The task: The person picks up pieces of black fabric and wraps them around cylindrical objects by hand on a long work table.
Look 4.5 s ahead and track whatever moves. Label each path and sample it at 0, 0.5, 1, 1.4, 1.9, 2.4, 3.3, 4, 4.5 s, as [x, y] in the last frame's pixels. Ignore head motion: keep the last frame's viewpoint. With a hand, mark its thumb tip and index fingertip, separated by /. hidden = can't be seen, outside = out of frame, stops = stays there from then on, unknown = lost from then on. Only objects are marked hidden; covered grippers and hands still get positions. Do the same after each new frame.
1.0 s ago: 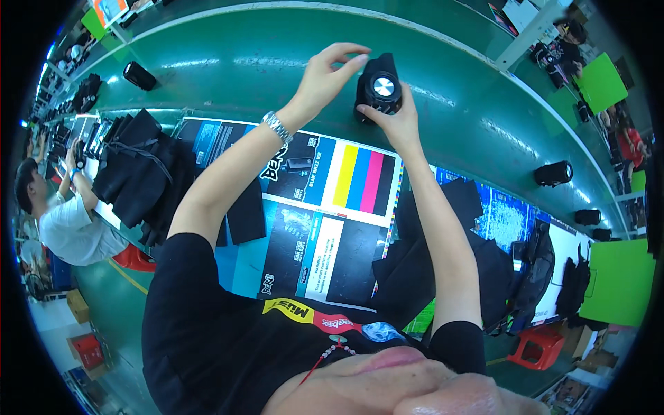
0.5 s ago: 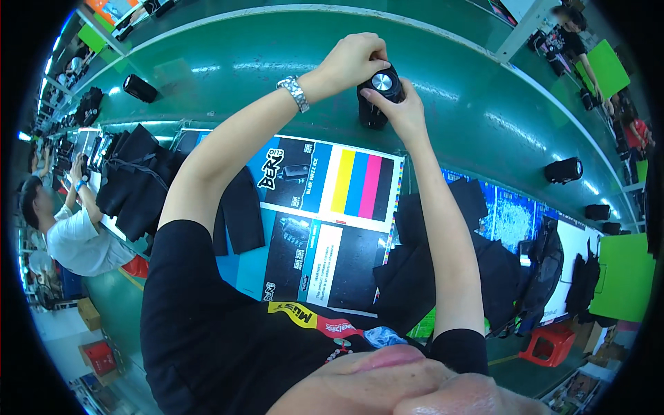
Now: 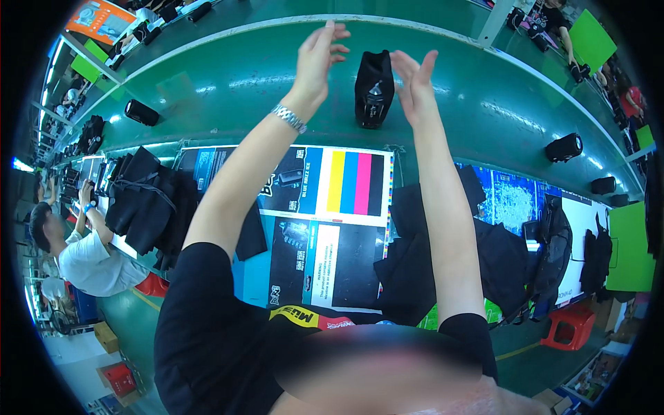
black cylindrical speaker with fabric cover: [373, 91] [383, 93] [458, 170] stops
black fabric sleeve: hidden hidden [427, 195] [446, 193] [380, 196] [334, 202] [330, 192] [338, 191] [337, 188]
left hand: [347, 33]/[355, 37] [356, 67]/[384, 83] [340, 94]/[348, 93] [332, 171]/[345, 164] [340, 207]/[354, 189] [314, 182]/[322, 185] [321, 194]/[321, 186] [329, 203]/[332, 200] [329, 204]/[330, 198]
right hand: [417, 53]/[382, 59] [405, 78]/[393, 80] [453, 154]/[463, 145] [475, 179]/[486, 185] [403, 169]/[399, 177] [332, 205]/[350, 184] [332, 216]/[337, 209] stops

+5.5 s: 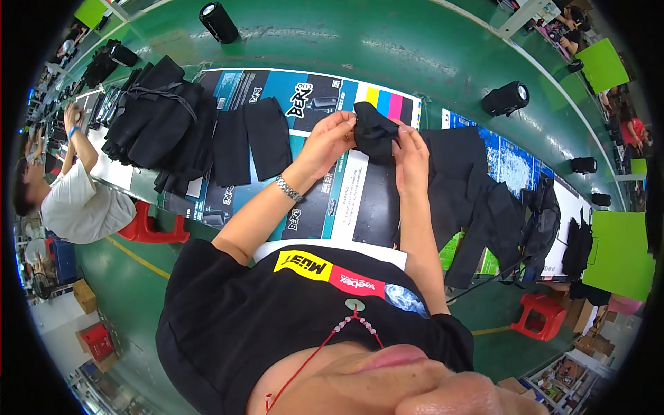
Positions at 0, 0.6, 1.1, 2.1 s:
black fabric sleeve: [375, 133] [369, 143] [376, 129] [378, 195]
left hand: [353, 119]/[360, 121] [368, 141]/[363, 119] [346, 114]/[353, 116] [368, 182]/[367, 182]
right hand: [399, 128]/[393, 125] [384, 128]/[386, 136] [389, 134]/[411, 131] [406, 187]/[392, 178]

